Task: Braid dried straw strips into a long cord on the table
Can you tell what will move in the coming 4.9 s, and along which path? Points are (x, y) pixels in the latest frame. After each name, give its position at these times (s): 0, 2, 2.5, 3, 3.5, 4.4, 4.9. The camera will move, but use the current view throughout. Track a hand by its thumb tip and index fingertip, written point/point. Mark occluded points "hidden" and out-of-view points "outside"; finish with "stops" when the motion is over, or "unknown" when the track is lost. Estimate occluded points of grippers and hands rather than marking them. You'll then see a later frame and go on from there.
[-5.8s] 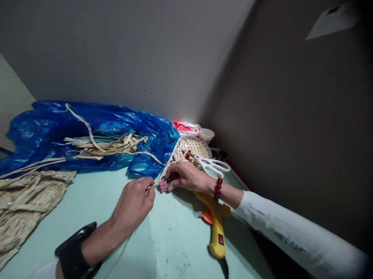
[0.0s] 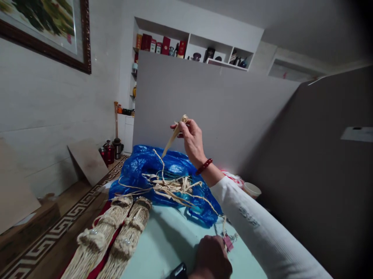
braided straw cord: (224, 231) hidden (223, 233) (223, 232) (224, 231) (222, 227) (222, 249)
wide dried straw strip: (174, 135) (180, 208) stops
long dried straw strip: hidden (164, 168) (177, 162) (183, 150) (188, 138) (206, 179) (217, 211)
right hand: (182, 123)/(179, 127) (173, 180)/(174, 175) (184, 171)/(184, 166) (185, 153)/(186, 152) (192, 138)/(189, 140) (216, 186)/(216, 193) (224, 213)/(230, 222)

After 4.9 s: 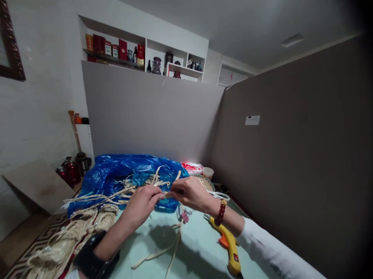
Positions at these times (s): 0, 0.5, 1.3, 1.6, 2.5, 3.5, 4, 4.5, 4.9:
long dried straw strip: (165, 194) (178, 192) (199, 201) (199, 200) (195, 208) (194, 207) (165, 195) (172, 192) (232, 261)
thin dried straw strip: hidden hidden hidden hidden hidden hidden (257, 205) (259, 222) (267, 253)
left hand: (162, 193)/(165, 202) (170, 205)/(165, 210) (197, 205)/(194, 215) (195, 204)/(193, 212) (199, 210)/(196, 217) (189, 206)/(187, 208) (170, 196)/(170, 197) (177, 200)/(179, 201) (232, 276)/outside
right hand: (169, 194)/(175, 199) (193, 175)/(193, 178) (205, 194)/(204, 198) (203, 205)/(205, 206) (197, 212)/(197, 215) (211, 215)/(210, 216) (290, 211)/(295, 225) (272, 231)/(266, 230) (224, 224)/(219, 238)

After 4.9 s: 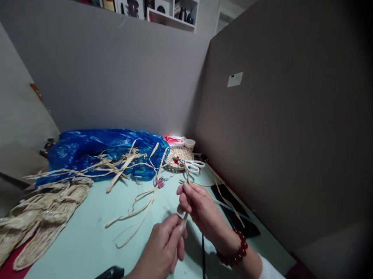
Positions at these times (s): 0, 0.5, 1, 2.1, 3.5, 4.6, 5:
braided straw cord: (156, 189) (156, 189) (156, 189) (163, 185) stops
long dried straw strip: (186, 212) (175, 214) (184, 204) (169, 190) stops
left hand: (186, 223)/(186, 239) (170, 232)/(172, 248) unknown
right hand: (183, 184)/(177, 196) (175, 172)/(179, 188) (188, 164)/(191, 178) (163, 192)/(169, 196) (167, 193)/(168, 200) (168, 193)/(170, 199) (170, 194)/(172, 200)

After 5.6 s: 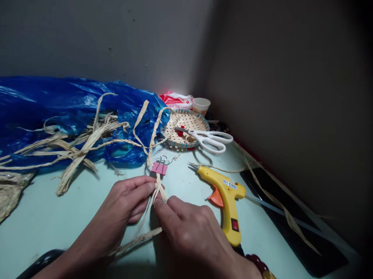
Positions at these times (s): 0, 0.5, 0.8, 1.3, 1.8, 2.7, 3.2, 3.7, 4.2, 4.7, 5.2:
long dried straw strip: (163, 195) (170, 186) (171, 181) (172, 180) (168, 181) (167, 189) (166, 190) (164, 188) (173, 217) (186, 256) (187, 275)
left hand: (164, 184)/(160, 194) (165, 191)/(166, 185) (168, 189)/(165, 191) (164, 190)/(163, 193) (163, 193)/(160, 191) (163, 187)/(161, 188) (163, 188)/(163, 188) (165, 187)/(157, 197) (162, 190)/(160, 197) (148, 189)/(156, 199) (147, 196)/(150, 210)
right hand: (168, 226)/(153, 214) (166, 192)/(168, 188) (178, 186)/(183, 202) (180, 184)/(186, 197) (173, 187)/(182, 198) (182, 199)/(186, 208) (182, 205)/(175, 195) (177, 196)/(175, 199) (167, 190)/(170, 198) (161, 187)/(164, 205) (165, 193)/(161, 204)

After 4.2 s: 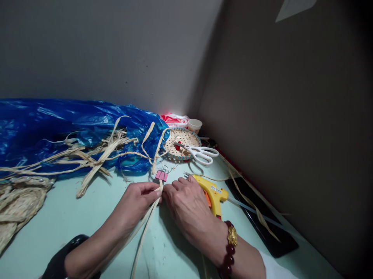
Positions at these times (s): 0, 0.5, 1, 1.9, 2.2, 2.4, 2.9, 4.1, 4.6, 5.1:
long dried straw strip: (174, 213) (183, 241) (184, 254) (192, 242) (194, 244) (195, 247) hidden (145, 228) (156, 233) (161, 252)
left hand: (165, 192)/(164, 198) (155, 192)/(160, 200) (155, 196)/(156, 207) (163, 190)/(160, 193) (167, 191)/(163, 194) (166, 188)/(162, 198) (165, 191)/(160, 199) (167, 195)/(164, 201) (161, 198)/(162, 196) (164, 203)/(162, 221)
right hand: (168, 193)/(170, 200) (164, 189)/(167, 204) (167, 194)/(164, 203) (167, 192)/(164, 204) (168, 191)/(166, 205) (169, 190)/(168, 205) (173, 199)/(170, 201) (161, 194)/(163, 212) (168, 196)/(165, 214) (169, 197)/(165, 206)

